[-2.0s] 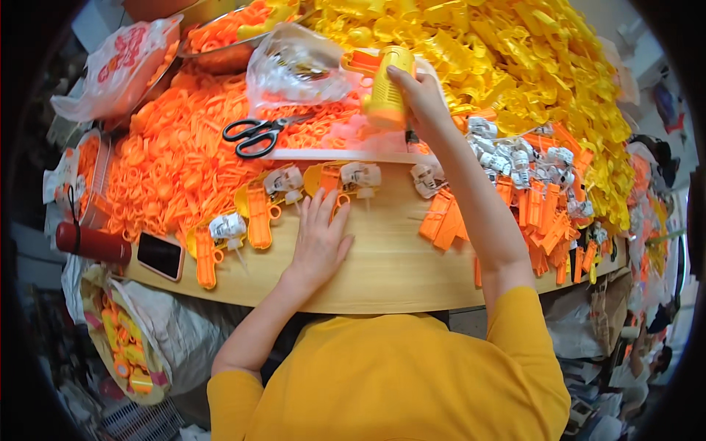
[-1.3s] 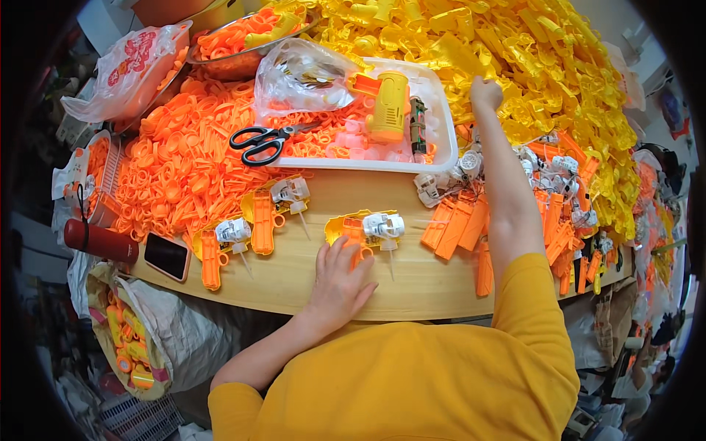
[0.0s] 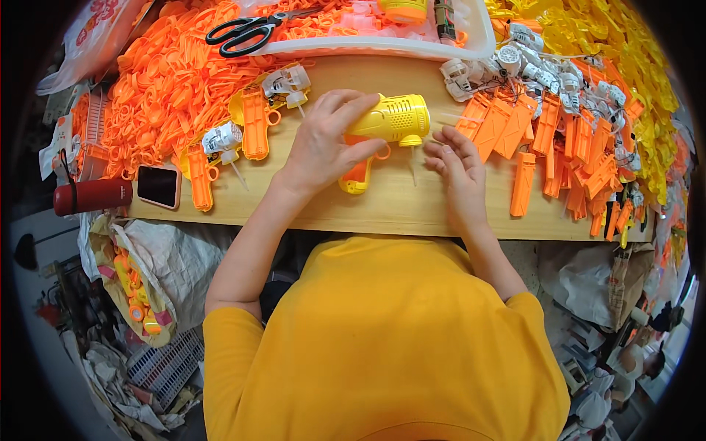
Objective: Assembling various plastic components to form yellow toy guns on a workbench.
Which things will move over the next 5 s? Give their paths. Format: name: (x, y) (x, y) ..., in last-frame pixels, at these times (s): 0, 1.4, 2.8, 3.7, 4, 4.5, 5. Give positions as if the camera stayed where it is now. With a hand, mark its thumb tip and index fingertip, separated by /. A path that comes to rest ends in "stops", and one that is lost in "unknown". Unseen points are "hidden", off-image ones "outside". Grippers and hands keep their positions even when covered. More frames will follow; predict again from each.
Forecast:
toy gun body with motor and orange grip: (370, 149) (396, 160) (404, 165) (411, 177) (421, 179) (389, 170) (384, 158)
yellow gun shell half: (388, 118) (397, 151) (410, 172) (419, 183) (429, 184) (397, 174) (394, 161)
left hand: (379, 144)/(374, 99) (334, 113)/(356, 129) (279, 115)/(321, 139) (368, 183)/(372, 163) (373, 174)/(363, 153) (285, 121)/(316, 136) (208, 67)/(211, 76)
right hand: (446, 145)/(444, 129) (403, 175)/(430, 127) (382, 188)/(397, 130) (397, 200)/(416, 136) (407, 198)/(425, 128) (380, 199)/(397, 133) (379, 167)/(386, 122)

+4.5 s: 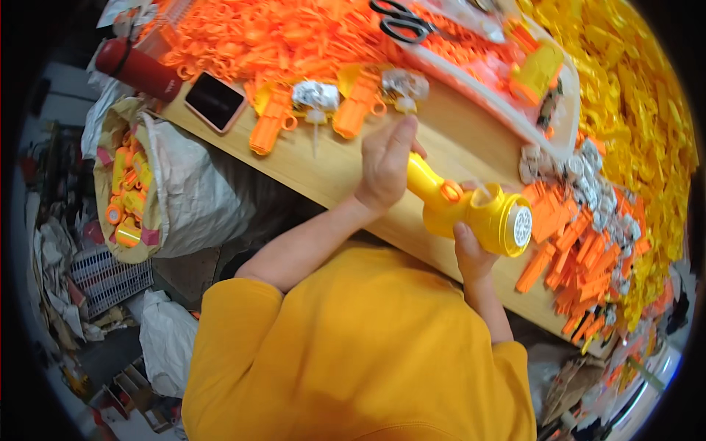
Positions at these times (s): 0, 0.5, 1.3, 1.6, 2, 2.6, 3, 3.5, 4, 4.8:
toy gun body with motor and orange grip: (472, 213) (461, 199) (454, 200) (453, 201) (486, 206) (468, 219) (450, 211) (437, 216) (435, 238) (422, 215)
yellow gun shell half: (474, 218) (464, 204) (457, 204) (456, 204) (490, 211) (477, 218) (458, 206) (444, 210) (435, 238) (429, 202)
orange nozzle ring: hidden hidden outside outside (401, 158) (450, 151) (442, 178) (431, 202) (428, 194) (424, 184)
left hand: (411, 123)/(420, 150) (350, 25)/(344, 34) outside outside (400, 160)/(403, 134) (445, 176)/(465, 132) (440, 198)/(460, 157) (451, 176)/(467, 173) (433, 234)/(476, 207) (444, 161)/(461, 162)
right hand: (451, 231)/(485, 186) (453, 204)/(471, 170) (438, 209)/(472, 177) (436, 211)/(472, 177) (478, 209)/(510, 176) (453, 224)/(472, 178) (428, 221)/(440, 170) (414, 230)/(427, 183) (414, 254)/(417, 210) (401, 213)/(414, 174)

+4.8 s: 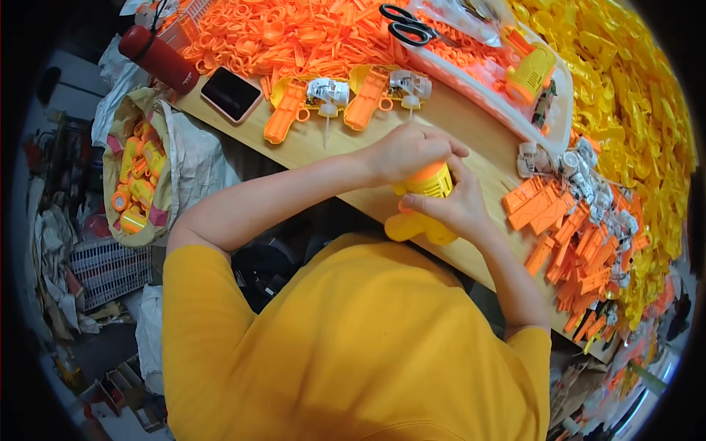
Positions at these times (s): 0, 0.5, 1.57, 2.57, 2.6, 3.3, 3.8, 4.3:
toy gun body with motor and orange grip: (425, 202) (421, 230) (451, 208) (438, 149) (437, 150) (428, 159) (423, 160) (422, 161)
yellow gun shell half: (431, 190) hidden hidden (447, 150) (446, 151) (435, 163) (431, 167) (426, 165)
orange nozzle ring: (426, 173) hidden (451, 208) hidden hidden hidden hidden hidden
orange dome cap: hidden hidden hidden hidden hidden outside (333, 18) (402, 112)
left hand: (444, 150)/(460, 153) (445, 194)/(460, 169) (411, 253)/(446, 149) (379, 28)/(381, 29) (359, 9)/(359, 9) outside (343, 20)/(340, 15) (421, 63)/(414, 77)
right hand: (405, 198)/(417, 164) (402, 222)/(418, 194) (437, 199)/(458, 174) (424, 168)/(448, 127) (424, 168)/(448, 128) (413, 180)/(436, 136) (405, 181)/(433, 138) (400, 175)/(432, 137)

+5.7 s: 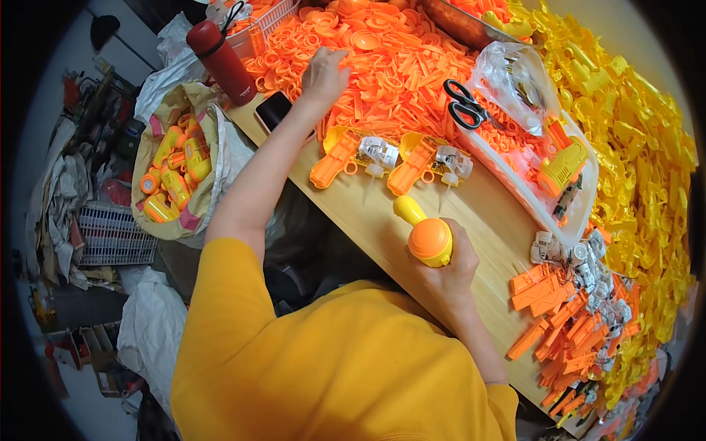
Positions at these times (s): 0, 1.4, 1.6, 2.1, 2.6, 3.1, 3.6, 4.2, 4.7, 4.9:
toy gun body with motor and orange grip: (427, 237) (445, 268) (448, 272) (463, 264) (477, 262) (508, 272) (451, 275) (451, 271) (466, 255) (474, 254)
yellow gun shell half: (435, 254) (445, 275) (448, 280) (463, 273) (478, 267) (509, 277) (452, 277) (452, 274) (469, 257) (476, 258)
orange nozzle ring: hidden (427, 306) (433, 312) (443, 301) (451, 293) (494, 309) (460, 316) (459, 310) (464, 300) (465, 298)
orange dome cap: (429, 237) (468, 233) (467, 237) (491, 234) (508, 241) (528, 240) hidden hidden (474, 208) (487, 214)
small orange grip cap: hidden hidden (419, 228) (445, 208) (476, 203) (488, 218) (404, 247) (413, 230) (421, 216) (436, 211)
narrow orange sight piece: hidden hidden hidden hidden (420, 80) (452, 146) (483, 240) (470, 255) (492, 239) (502, 247)
left hand: (355, 67)/(354, 53) (441, 184)/(435, 206) (440, 198)/(436, 219) (422, 91)/(415, 83) (408, 86)/(404, 83) (413, 244)/(417, 245) (483, 237)/(513, 213) (470, 247)/(480, 233) (415, 128)/(417, 122) (340, 69)/(336, 66)
right hand: (417, 244)/(441, 223) (455, 247)/(448, 231) (457, 254)/(446, 237) (488, 244)/(469, 233) (510, 259)/(487, 235) (538, 272)/(515, 245) (503, 251)/(446, 247) (476, 248)/(448, 235) (497, 247)/(463, 227) (506, 248)/(474, 227)

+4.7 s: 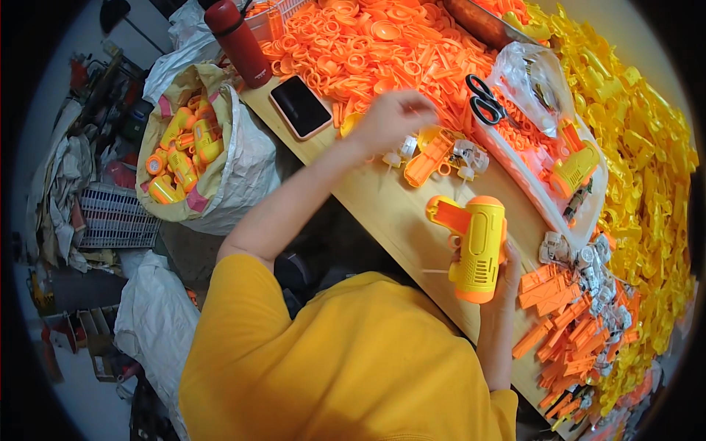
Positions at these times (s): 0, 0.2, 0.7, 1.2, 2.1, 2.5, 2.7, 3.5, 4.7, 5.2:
toy gun body with motor and orange grip: (478, 248) (485, 248) (493, 241) (507, 249) (509, 252) (512, 244) (511, 241) (513, 235) (588, 210) (588, 210)
yellow gun shell half: (481, 250) (487, 252) (495, 246) (505, 252) (507, 255) (509, 246) (509, 243) (509, 241) (589, 212) (589, 212)
orange nozzle ring: (474, 294) (475, 292) (471, 278) (472, 276) (472, 274) (474, 268) (472, 263) (472, 267) (576, 226) (576, 226)
orange dome cap: (487, 202) (499, 208) (519, 210) (539, 223) (544, 229) (546, 221) (547, 218) (541, 213) hidden hidden
small orange grip cap: (434, 207) (449, 203) (475, 186) (502, 185) (512, 186) (511, 178) (512, 174) (502, 168) hidden (590, 159)
small orange collar ring: hidden hidden hidden (435, 139) (465, 227) (479, 234) (480, 231) (475, 235) hidden hidden
left hand: (430, 119)/(431, 113) (353, 56)/(348, 54) (361, 61)/(353, 61) (428, 144)/(426, 146) (460, 219)/(467, 207) (478, 264)/(485, 224) (485, 285)/(488, 224) (468, 281)/(482, 229) (411, 213)/(418, 202) (453, 185)/(465, 157)
right hand: (509, 241)/(475, 220) (518, 243)/(486, 221) (524, 248)/(498, 222) (530, 251)/(510, 225) (524, 251)/(512, 225) (528, 243)/(513, 215) (528, 240)/(514, 214) (517, 238)/(516, 219) (615, 182)/(619, 177) (630, 192)/(633, 192)

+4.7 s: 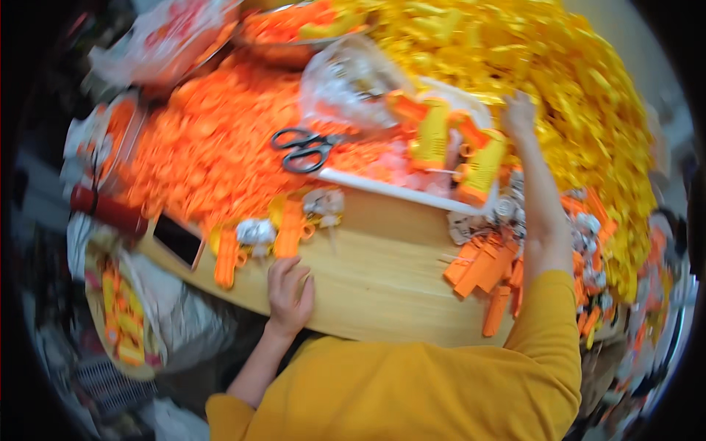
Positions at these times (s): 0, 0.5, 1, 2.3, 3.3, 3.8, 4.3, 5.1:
toy gun body with motor and orange grip: (304, 214) (309, 208) (336, 230) (344, 272) (346, 276) (377, 277) (378, 280) (379, 267)
yellow gun shell half: hidden hidden (559, 108) (365, 246) (372, 249) (380, 269) (380, 274) (389, 259)
left hand: (306, 279)/(304, 269) (326, 236)/(318, 208) (351, 256)/(348, 226) (354, 262)/(355, 223) (359, 269)/(362, 232) (340, 253)/(349, 239) (325, 243)/(352, 246) (354, 299)/(359, 266)
right hand: (506, 108)/(507, 100) (525, 108)/(528, 106) (569, 121)/(561, 114) (421, 252)/(421, 241) (409, 247)/(408, 240) (388, 290)/(407, 247) (379, 298)/(406, 258) (427, 245)/(397, 244)

